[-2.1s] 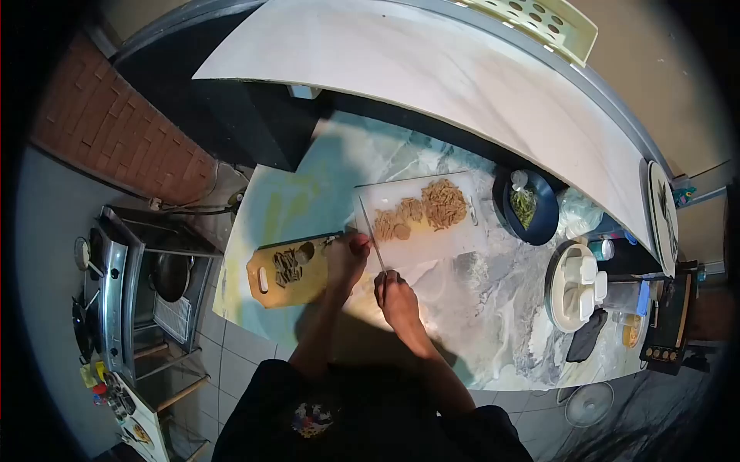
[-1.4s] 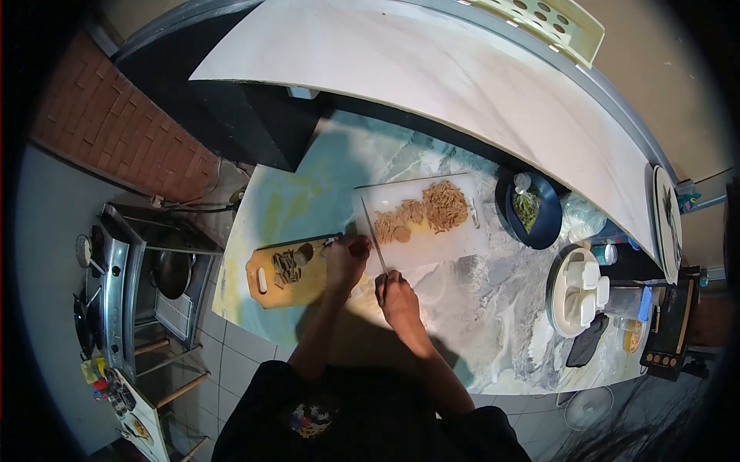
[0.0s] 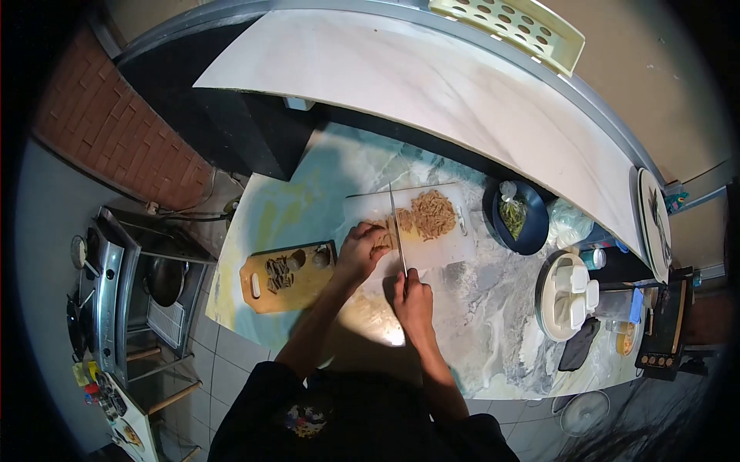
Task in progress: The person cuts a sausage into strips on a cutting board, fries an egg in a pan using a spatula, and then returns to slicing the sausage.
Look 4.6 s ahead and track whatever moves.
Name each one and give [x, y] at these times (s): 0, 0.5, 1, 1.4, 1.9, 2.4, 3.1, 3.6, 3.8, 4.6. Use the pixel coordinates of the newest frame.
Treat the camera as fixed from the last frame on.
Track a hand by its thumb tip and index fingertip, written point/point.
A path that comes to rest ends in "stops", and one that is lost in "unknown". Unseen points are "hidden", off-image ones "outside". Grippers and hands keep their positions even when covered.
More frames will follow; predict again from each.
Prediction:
long kitchen knife: [399, 236] [409, 234] [409, 239] [363, 256] [370, 244] [372, 245] [364, 227] [361, 222] [363, 222] [373, 245]
round sausage slice: [391, 241] [391, 241] [391, 241] [391, 241] [391, 241] [391, 241] [402, 247] [398, 245] [397, 246] [363, 242]
left hand: [386, 248]/[383, 231] [395, 248]/[387, 241] [372, 236]/[375, 227] [344, 257]/[353, 247] [361, 257]/[363, 251] [362, 261]/[362, 254] [401, 250]/[400, 245] [399, 249]/[395, 243] [397, 248]/[393, 243] [358, 238]/[361, 234]
right hand: [400, 276]/[404, 280] [410, 274]/[411, 284] [409, 277]/[410, 285] [377, 290]/[381, 288] [382, 280]/[387, 281] stops

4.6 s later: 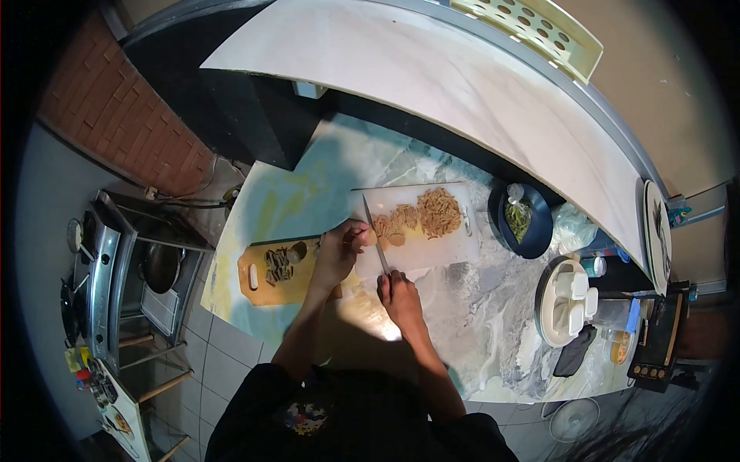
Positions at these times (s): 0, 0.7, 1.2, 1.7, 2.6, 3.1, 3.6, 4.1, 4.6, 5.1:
left hand: [363, 233]/[365, 229] [360, 246]/[361, 239] [363, 247]/[363, 239] [361, 247]/[362, 242] [363, 246]/[360, 242] [360, 248]/[361, 244] stops
right hand: [386, 277]/[390, 278] [381, 281]/[385, 280] [375, 289]/[382, 285] [374, 280]/[384, 275] [376, 297]/[387, 288] [374, 282]/[382, 280] [379, 293]/[386, 290] [375, 294]/[382, 290] [373, 281]/[382, 279] [375, 293]/[382, 287]

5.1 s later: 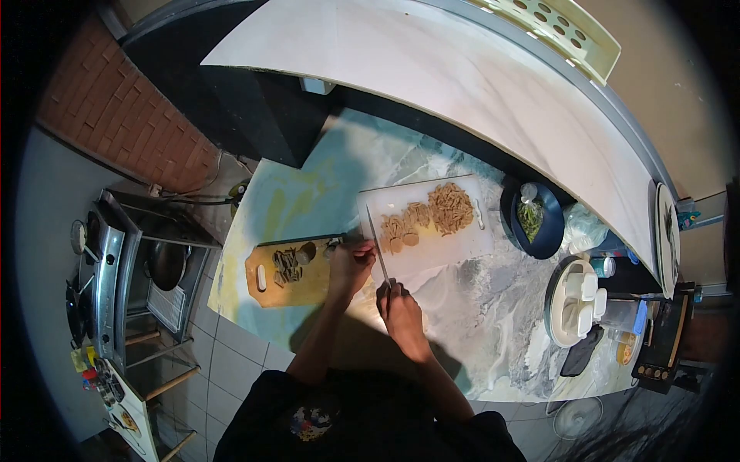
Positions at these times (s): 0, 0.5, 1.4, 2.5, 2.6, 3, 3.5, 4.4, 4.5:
long kitchen knife: [379, 251] [374, 243] [410, 240] [395, 256] [386, 259] [386, 242] stops
round sausage slice: [409, 239] [409, 239] [398, 241] [375, 255] [371, 253] [374, 251] stops
left hand: [371, 253]/[372, 246] [371, 253]/[371, 246] [395, 253]/[389, 235] [370, 254]/[374, 250] stops
right hand: [386, 295]/[393, 288] [381, 287]/[391, 284] [410, 285]/[411, 289] [401, 299]/[404, 295] [394, 300]/[397, 293] [395, 285]/[396, 285] [390, 294]/[393, 282] [391, 297]/[399, 289] [392, 296]/[399, 290]

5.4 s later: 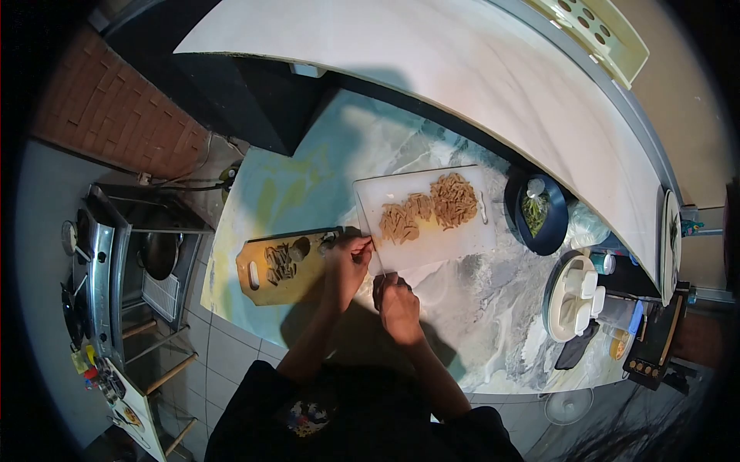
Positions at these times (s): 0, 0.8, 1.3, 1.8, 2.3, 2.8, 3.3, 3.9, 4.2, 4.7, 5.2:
long kitchen knife: [371, 238] [373, 243] [373, 239] [377, 245] [373, 242] [393, 236] [425, 231] [447, 233] [445, 236] stops
left hand: [368, 248]/[369, 238] [369, 248]/[367, 237] [368, 250]/[369, 241] [367, 251]/[368, 243] [366, 251]/[369, 242] [374, 244]/[371, 233] [413, 240]/[417, 222] [417, 231]/[414, 225] [413, 221]/[418, 215] [410, 217]/[413, 213] [414, 228]/[420, 224]
right hand: [384, 286]/[391, 281] [385, 288]/[393, 285] [383, 289]/[389, 287] [385, 284]/[392, 285] [382, 284]/[390, 285] [398, 279]/[399, 280] [420, 275]/[421, 272] [440, 276]/[438, 279] [436, 278]/[434, 283] [440, 278]/[437, 283] [438, 277]/[434, 276]

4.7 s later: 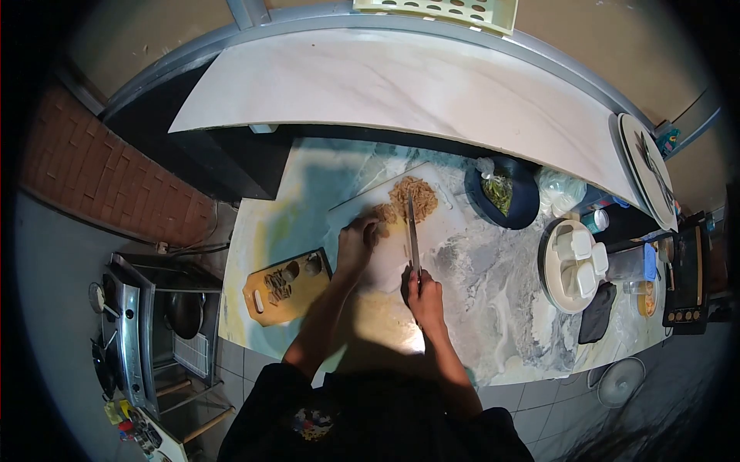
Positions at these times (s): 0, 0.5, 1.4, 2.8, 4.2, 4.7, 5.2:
long kitchen knife: [414, 239] [414, 238] [413, 236] [360, 255] stops
round sausage slice: [382, 231] [385, 235] [385, 233] [350, 263] stops
left hand: [372, 224]/[375, 220] [381, 234]/[385, 229] [384, 237]/[386, 233] [348, 266]/[348, 260] stops
right hand: [413, 272]/[415, 279] [414, 272]/[413, 274] [413, 271]/[414, 277] [377, 290]/[379, 285] [368, 288]/[377, 285] stops

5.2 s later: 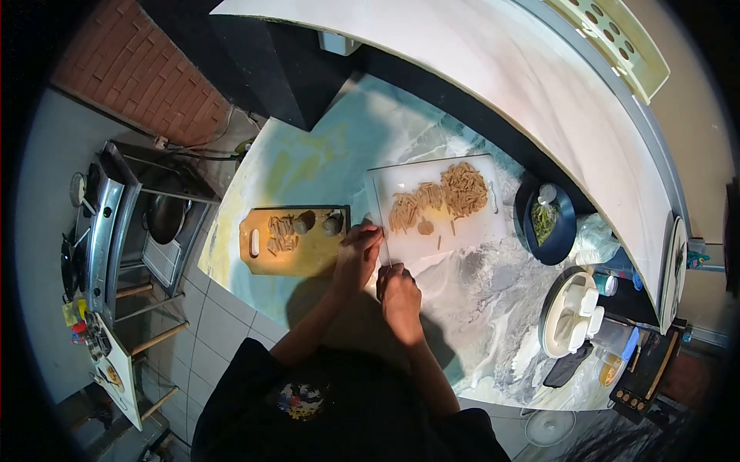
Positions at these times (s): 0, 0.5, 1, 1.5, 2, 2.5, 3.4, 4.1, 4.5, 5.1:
long kitchen knife: [383, 226] [385, 226] [382, 225] [385, 224] [382, 224] [384, 223] [389, 223] [430, 215] [451, 219] [451, 221]
left hand: [379, 238]/[380, 230] [380, 242]/[382, 231] [379, 239]/[379, 230] [380, 240]/[380, 231] [379, 238]/[375, 231] [378, 239]/[374, 232] [383, 237]/[381, 225] [389, 232]/[394, 220] [428, 237]/[431, 226] [431, 234]/[428, 229]
right hand: [385, 274]/[394, 274] [386, 272]/[394, 274] [384, 271]/[393, 272] [385, 268]/[393, 270] [383, 269]/[393, 270] [385, 267]/[393, 270] [390, 266]/[395, 268] [419, 261]/[418, 262] [435, 258]/[430, 264] [433, 258]/[425, 263]

